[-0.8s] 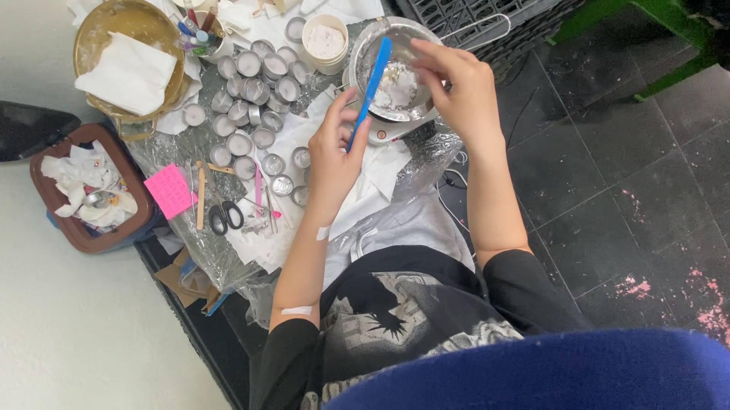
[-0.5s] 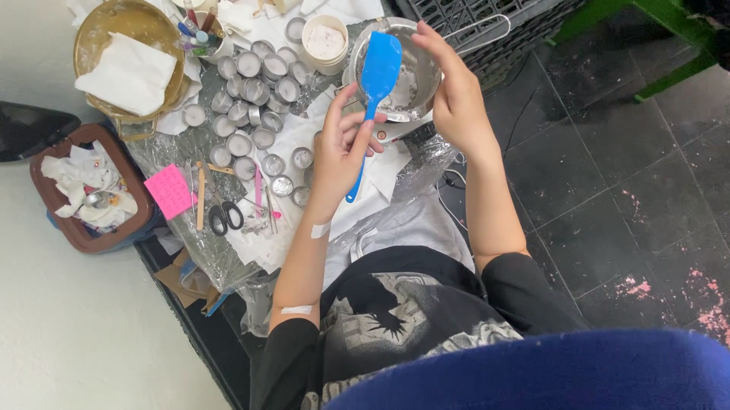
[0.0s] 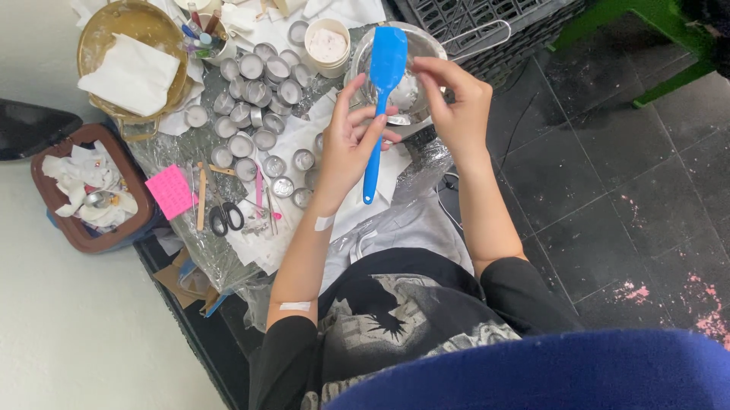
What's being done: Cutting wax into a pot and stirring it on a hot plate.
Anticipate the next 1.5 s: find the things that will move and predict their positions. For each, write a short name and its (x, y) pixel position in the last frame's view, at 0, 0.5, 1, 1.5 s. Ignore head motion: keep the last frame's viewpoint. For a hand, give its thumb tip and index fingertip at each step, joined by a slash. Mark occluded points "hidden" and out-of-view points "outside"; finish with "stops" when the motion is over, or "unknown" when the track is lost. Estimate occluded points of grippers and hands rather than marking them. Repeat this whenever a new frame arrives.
blue silicone spatula: (380, 108) (400, 63) (409, 69) (417, 66)
small metal tealight cup: (366, 100) (382, 76) hidden hidden
left hand: (382, 118)/(362, 76) (399, 85)/(393, 59) (398, 72)/(410, 70) (380, 86)/(395, 72)
right hand: (424, 72)/(418, 60) (401, 130)/(416, 99) (421, 124)/(433, 101) (433, 122)/(438, 95)

